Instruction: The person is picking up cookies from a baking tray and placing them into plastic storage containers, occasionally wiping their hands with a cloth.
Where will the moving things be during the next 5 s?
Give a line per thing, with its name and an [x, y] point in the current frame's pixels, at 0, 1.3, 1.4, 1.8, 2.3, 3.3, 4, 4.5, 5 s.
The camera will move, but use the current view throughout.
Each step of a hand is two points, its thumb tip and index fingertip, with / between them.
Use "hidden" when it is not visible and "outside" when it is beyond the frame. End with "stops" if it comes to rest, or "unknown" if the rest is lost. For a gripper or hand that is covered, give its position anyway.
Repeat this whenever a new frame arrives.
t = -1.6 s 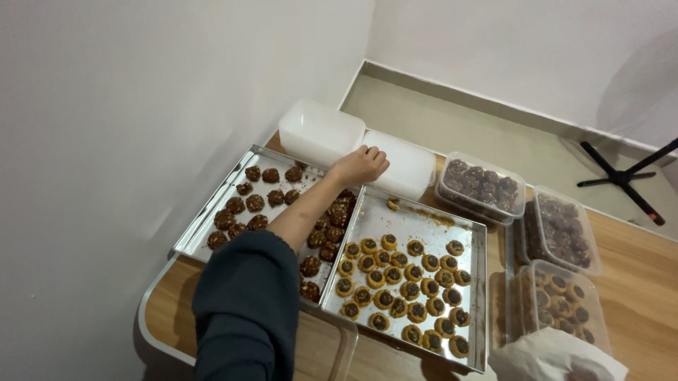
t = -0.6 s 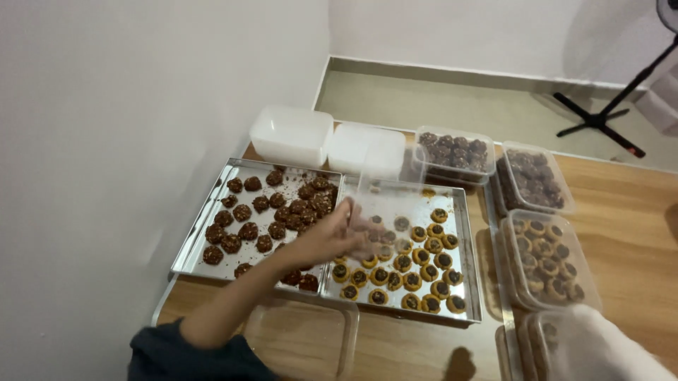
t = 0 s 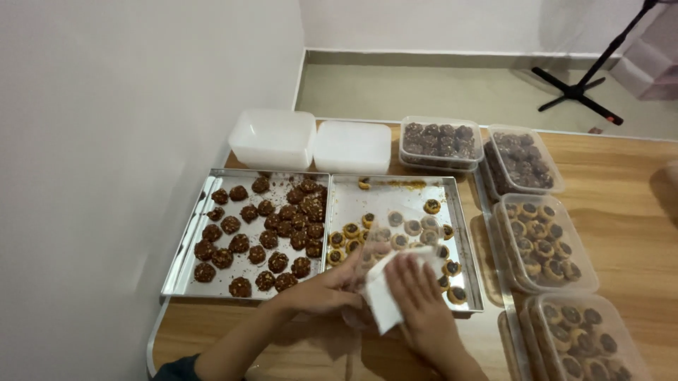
white paper tissue: [392, 286] [418, 286] [439, 267] [416, 280] [425, 264] [496, 273] [507, 271] [497, 281] [499, 276]
clear plastic lid: [400, 265] [431, 270] [430, 272] [427, 267] [418, 264] [437, 295] [447, 290] [444, 315] [443, 321]
clear plastic lid: [305, 345] [305, 345] [305, 345] [305, 345] [305, 345] [336, 346] [297, 309] stops
left hand: [371, 303]/[384, 244] [415, 293]/[415, 234] [414, 300]/[412, 234] [407, 297]/[410, 234] [404, 284]/[408, 228] [266, 348]/[255, 351] unknown
right hand: [400, 310]/[395, 268] [418, 303]/[412, 267] [440, 294]/[434, 253] [414, 299]/[413, 261] [418, 289]/[419, 248] [481, 295]/[500, 257] [508, 282]/[506, 253] [489, 306]/[491, 267] [478, 307]/[486, 263]

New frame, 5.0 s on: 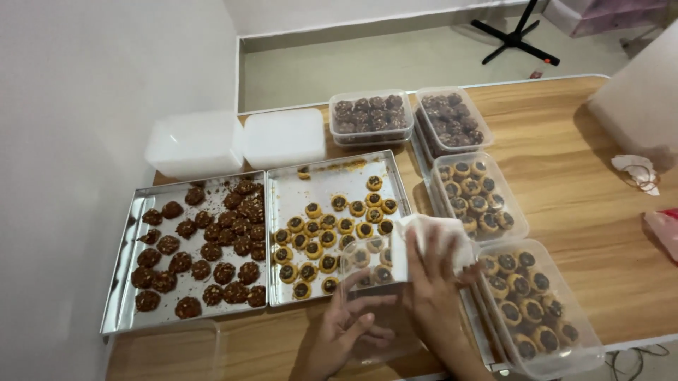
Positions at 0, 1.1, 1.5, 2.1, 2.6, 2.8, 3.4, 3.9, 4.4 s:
white paper tissue: [429, 243] [368, 274] [364, 292] [385, 272] [395, 258] [388, 264] [392, 273] [377, 293] [370, 281]
clear plastic lid: [381, 298] [366, 281] [343, 266] [353, 274] [374, 298] [382, 296] [347, 284] [335, 272] [320, 260]
left hand: [376, 315]/[369, 272] [353, 324]/[337, 281] [339, 306]/[334, 272] [349, 308]/[350, 283] [357, 321]/[350, 279] [358, 323]/[356, 285] [345, 311]/[343, 281] [340, 303]/[345, 272] [330, 300]/[306, 270]
right hand: [417, 276]/[411, 235] [349, 307]/[336, 284] [368, 318]/[349, 292] [382, 303]/[363, 279] [368, 283]/[383, 252] [375, 279]/[381, 257] [379, 290]/[378, 267] [372, 327]/[361, 294] [369, 305]/[347, 282]

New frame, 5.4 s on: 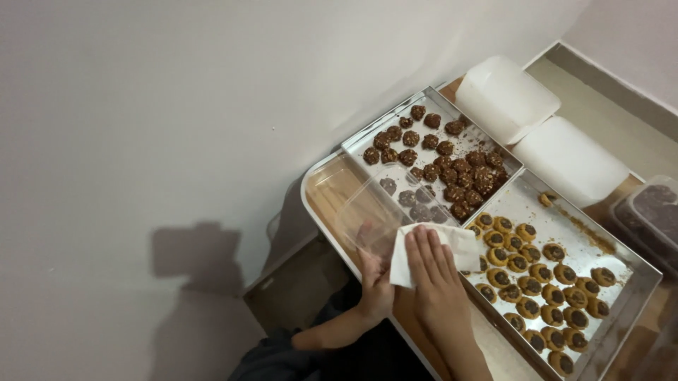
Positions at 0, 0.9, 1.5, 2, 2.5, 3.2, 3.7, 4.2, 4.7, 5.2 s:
white paper tissue: [432, 252] [533, 310] outside outside outside [631, 368] [599, 351] [577, 346] [543, 336] [527, 328]
clear plastic lid: [397, 217] [516, 279] [553, 346] [597, 354] [588, 371] [578, 349] [563, 356] [574, 313] [582, 263] [583, 255]
left hand: [400, 257]/[368, 221] [490, 312]/[495, 261] [535, 366]/[550, 327] [567, 362]/[587, 333] [556, 365]/[581, 339] [535, 348]/[571, 321] [517, 348]/[551, 309] [532, 324]/[579, 297] [555, 286]/[569, 256] [555, 274]/[567, 244]
right hand: [428, 278]/[407, 240] [518, 336]/[515, 284] [570, 378]/[591, 341] [588, 378]/[637, 356] [598, 380]/[654, 354] [601, 373]/[619, 330] [578, 353]/[588, 313] [560, 363]/[572, 320] [524, 343]/[531, 310] [535, 344]/[541, 311]

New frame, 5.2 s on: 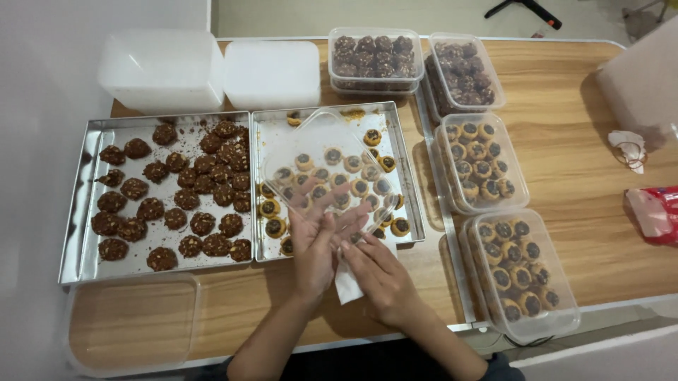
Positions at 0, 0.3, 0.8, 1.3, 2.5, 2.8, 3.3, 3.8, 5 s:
white paper tissue: [351, 275] [395, 235] [379, 229] [402, 234] [386, 223] [403, 206] [386, 221] [388, 226] [392, 220]
clear plastic lid: [331, 177] [341, 187] [354, 184] [368, 203] [387, 222] [404, 238] [380, 223] [392, 226] [352, 202]
left hand: [331, 210]/[315, 180] [342, 214]/[328, 182] [354, 232]/[354, 194] [354, 218]/[335, 183] [361, 244]/[352, 197] [371, 257]/[370, 208] [355, 247]/[354, 193] [352, 247]/[356, 198] [341, 229]/[340, 194]
right hand: [365, 280]/[347, 250] [402, 243]/[400, 217] [359, 270]/[370, 217] [424, 240]/[413, 228] [374, 246]/[350, 216] [371, 239]/[365, 200] [394, 252]/[359, 217] [384, 256]/[357, 219] [380, 247]/[367, 215]

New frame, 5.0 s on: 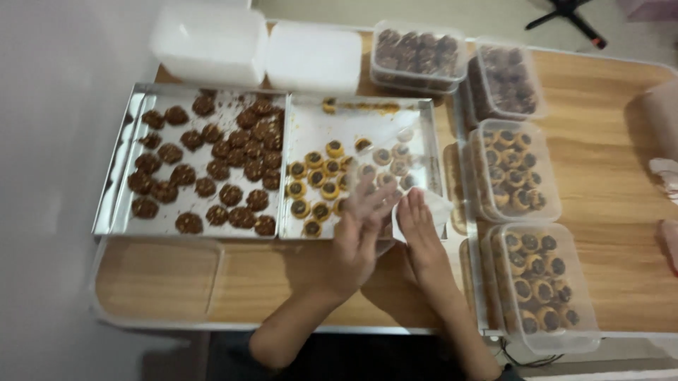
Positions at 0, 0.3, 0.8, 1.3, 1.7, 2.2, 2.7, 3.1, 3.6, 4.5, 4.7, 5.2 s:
white paper tissue: [423, 216] [411, 242] [409, 211] [402, 198] [390, 208] [388, 211] [387, 211] [387, 211] [387, 211] [379, 205] [379, 206] [384, 202]
clear plastic lid: [390, 190] [381, 201] [394, 190] [387, 191] [381, 187] [380, 187] [380, 186] [379, 186] [379, 187] [369, 186] [371, 187] [378, 185]
left hand: [377, 216]/[378, 181] [372, 235]/[354, 196] [369, 196]/[365, 159] [355, 183]/[365, 160] [354, 189]/[361, 162] [352, 186]/[356, 158] [349, 184]/[354, 157] [350, 185]/[353, 156] [353, 189]/[357, 160] [349, 189]/[352, 159] [347, 187]/[350, 157] [347, 181]/[357, 158]
right hand: [406, 242]/[398, 207] [391, 271]/[382, 231] [371, 232]/[367, 196] [366, 219]/[364, 186] [358, 236]/[348, 205] [359, 235]/[348, 206] [356, 236]/[346, 207] [356, 237]/[345, 207] [356, 236]/[344, 207] [353, 228]/[339, 202] [352, 229]/[338, 201] [368, 224]/[348, 197]

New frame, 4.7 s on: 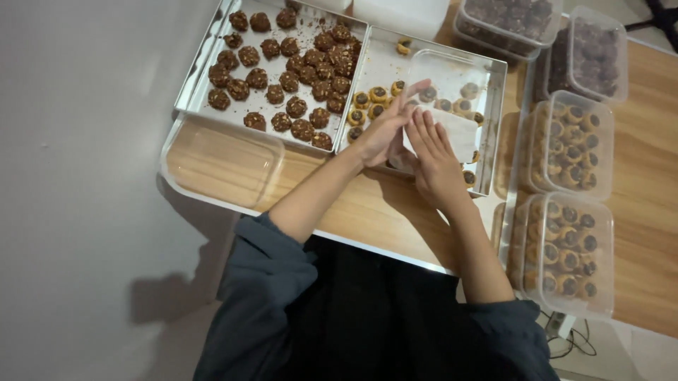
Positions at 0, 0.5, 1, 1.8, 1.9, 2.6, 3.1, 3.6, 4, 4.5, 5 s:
white paper tissue: [442, 134] [446, 134] [447, 135] [447, 136] [447, 136] [457, 135] [453, 137] [470, 128] [464, 131] [451, 135] [450, 134]
right hand: [407, 153]/[404, 121] [422, 155]/[414, 120] [411, 150]/[414, 119] [420, 152]/[414, 121] [423, 152]/[414, 121] [419, 148]/[423, 116] [419, 150]/[419, 119] [434, 142]/[440, 109] [426, 149]/[429, 115] [420, 153]/[419, 121] [419, 152]/[417, 121]

